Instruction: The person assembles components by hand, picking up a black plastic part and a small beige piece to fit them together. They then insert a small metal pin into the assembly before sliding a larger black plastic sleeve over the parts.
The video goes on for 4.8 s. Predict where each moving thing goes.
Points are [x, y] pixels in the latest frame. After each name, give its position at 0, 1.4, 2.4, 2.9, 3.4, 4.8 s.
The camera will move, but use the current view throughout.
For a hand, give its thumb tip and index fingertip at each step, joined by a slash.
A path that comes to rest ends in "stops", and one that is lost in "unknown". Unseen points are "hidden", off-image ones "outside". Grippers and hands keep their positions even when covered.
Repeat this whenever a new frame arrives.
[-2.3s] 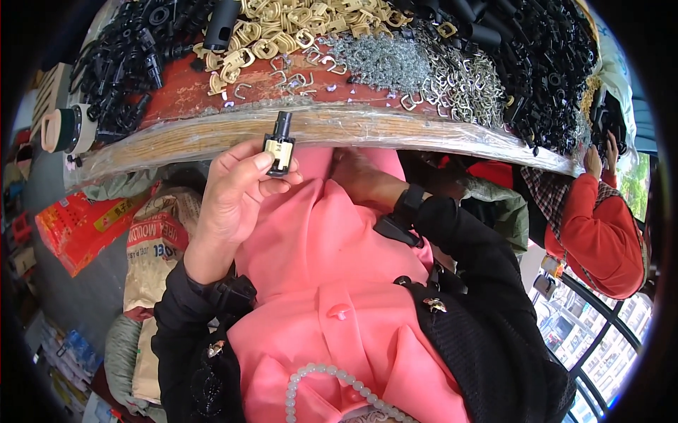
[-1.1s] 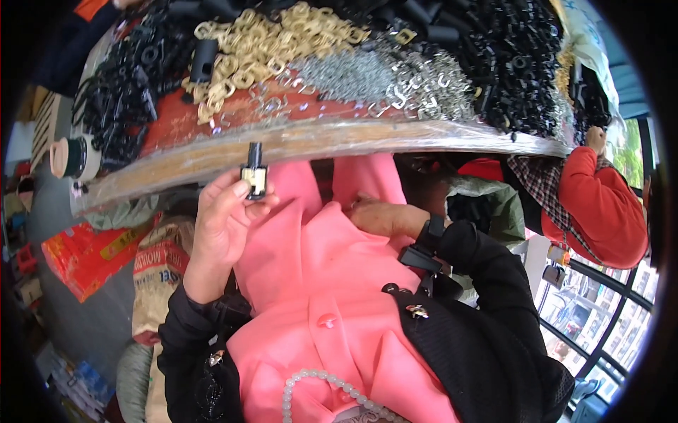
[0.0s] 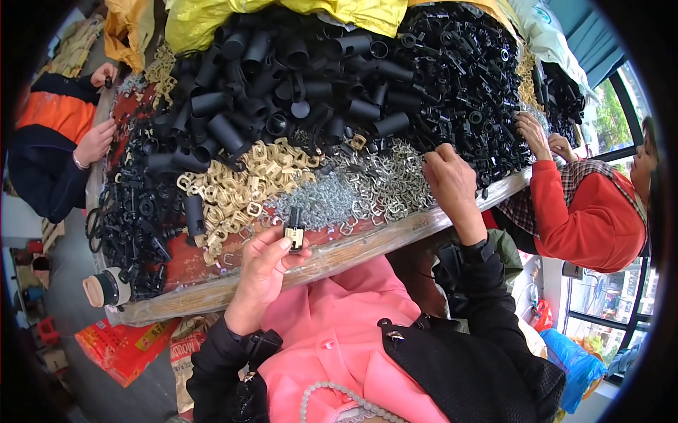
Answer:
black plastic part with beige piece: [295, 232] [282, 225] [310, 229] [319, 240] [320, 249] [323, 262]
black plastic sleeve: [392, 125] hidden [351, 234] [354, 249] [364, 327] [353, 270]
left hand: [286, 239]/[299, 230] [274, 233]/[287, 223] [305, 241]/[313, 226] [313, 245]/[328, 238] [320, 259]/[319, 242] [327, 264]/[329, 247]
right hand: [431, 164]/[432, 159] [362, 170]/[363, 164] [325, 246]/[327, 231] [334, 256]/[327, 227] [376, 332]/[348, 303] [346, 287]/[339, 252]

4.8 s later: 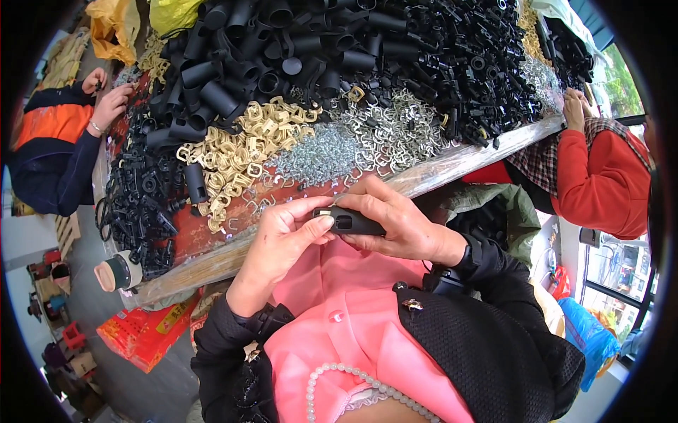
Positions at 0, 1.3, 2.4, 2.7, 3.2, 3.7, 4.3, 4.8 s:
black plastic stemmed part: hidden hidden [285, 212] [304, 194] [314, 188] [307, 179] [340, 187] [340, 204]
left hand: [329, 217]/[332, 201] [180, 208]/[168, 194] [275, 209]/[291, 200] [328, 200]/[326, 187] [334, 189]/[329, 186] [323, 181]/[324, 174] [324, 193]/[339, 183] [337, 214]/[352, 201]
right hand: [351, 242]/[341, 202] [506, 201]/[511, 195] [360, 174]/[364, 171] [348, 178]/[349, 180] [340, 184]/[342, 191] [350, 179]/[353, 179] [346, 203]/[347, 200] [350, 214]/[354, 212]

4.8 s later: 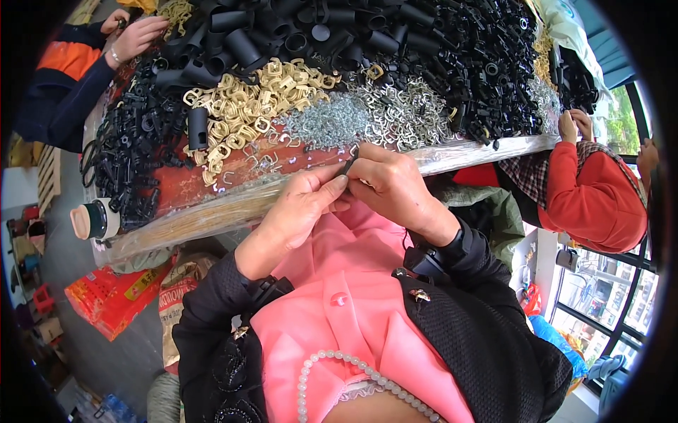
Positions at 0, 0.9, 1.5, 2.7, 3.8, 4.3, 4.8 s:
black plastic stemmed part: [347, 169] [347, 174] [348, 182] [341, 157] [348, 159] [355, 161] [357, 169]
small U-shaped metal pin: hidden hidden hidden [407, 116] hidden [360, 172] [356, 181]
left hand: [345, 178]/[360, 170] [331, 177]/[346, 171] [331, 185]/[346, 176] [325, 166]/[337, 156] [325, 161]/[350, 159] [340, 171]/[352, 158] [340, 178]/[354, 169]
right hand: [356, 181]/[361, 180] [359, 206]/[352, 182] [364, 217]/[354, 189] [408, 116]/[407, 127] [364, 174]/[362, 164] [369, 165]/[371, 170] [363, 185]/[369, 182]

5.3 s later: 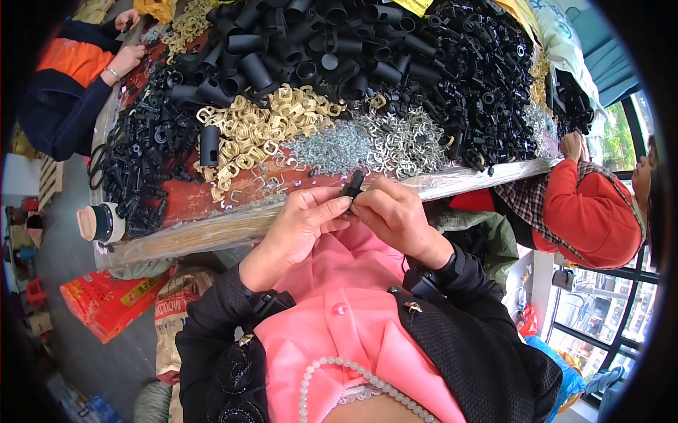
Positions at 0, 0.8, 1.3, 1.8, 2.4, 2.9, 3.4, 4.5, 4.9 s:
black plastic stemmed part: [352, 190] [284, 166] [330, 166] [344, 172] [343, 183] [338, 174] [340, 178] [333, 176] [321, 176]
small beige piece: hidden [328, 126] [362, 157] [345, 174] [341, 188] [336, 181] [339, 186] [330, 183] [319, 184]
small black plastic cap: hidden hidden hidden hidden hidden hidden [385, 156] [342, 165] [328, 163]
left hand: [342, 197]/[354, 191] [271, 176]/[284, 173] [316, 173]/[328, 171] [328, 180]/[339, 174] [329, 187]/[341, 186] [329, 182]/[340, 179] [331, 188]/[341, 182] [319, 177]/[336, 184] [310, 180]/[321, 174]
right hand: [357, 207]/[364, 204] [329, 130]/[328, 127] [366, 147]/[360, 153] [353, 164]/[352, 172] [367, 154]/[371, 148] [387, 129]/[395, 125] [391, 153]/[385, 148] [381, 103]/[383, 85] [390, 111]/[394, 79]

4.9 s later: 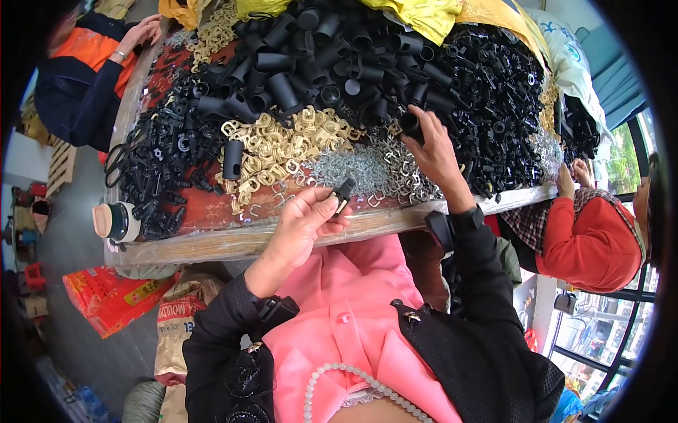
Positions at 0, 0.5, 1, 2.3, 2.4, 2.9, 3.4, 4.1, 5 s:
black plastic stemmed part: [341, 197] [363, 224] [351, 218] [356, 217] [357, 214] hidden hidden hidden hidden
small beige piece: [339, 204] [363, 223] hidden hidden hidden hidden hidden hidden hidden
black plastic sleeve: [411, 125] [394, 228] [384, 221] [375, 232] [377, 231] [389, 244] [357, 258] hidden hidden
left hand: [331, 199]/[341, 194] [360, 221]/[366, 214] [359, 218]/[361, 211] [371, 233]/[371, 196] [372, 235]/[369, 194] [376, 246]/[365, 202] [354, 195]/[368, 174] [218, 184]/[216, 169] [188, 194]/[198, 183]
right hand: [407, 138]/[413, 108] [385, 249]/[379, 207] [375, 242]/[370, 212] [370, 272]/[352, 194] [372, 269]/[356, 191] [385, 275]/[374, 228] [350, 294]/[335, 248] [462, 262]/[462, 251] [340, 204]/[341, 197]

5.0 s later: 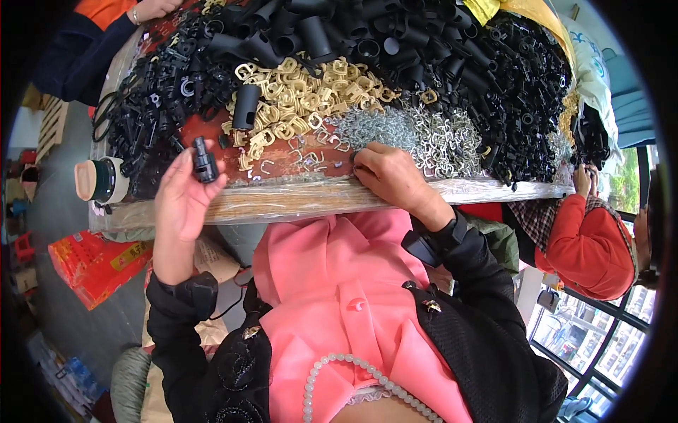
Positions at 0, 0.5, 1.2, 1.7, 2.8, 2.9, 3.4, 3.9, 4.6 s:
black plastic stemmed part: [204, 162] [277, 178] [345, 164] [346, 166] [376, 189] [377, 193] [370, 182] [375, 189] [368, 179]
left hand: [185, 150]/[197, 136] [277, 178]/[293, 161] [370, 177]/[370, 165] [375, 173]/[369, 170] [368, 196]/[376, 182] [370, 202]/[379, 187] [358, 185]/[371, 181] [359, 192]/[372, 186] [355, 183]/[364, 175]
right hand: [360, 170]/[362, 163] [364, 162]/[368, 155] [381, 167]/[374, 177] [384, 173]/[374, 180] [381, 209]/[386, 202] [381, 211]/[385, 205] [426, 153]/[431, 149] [434, 151]/[441, 152] [454, 132]/[454, 138]

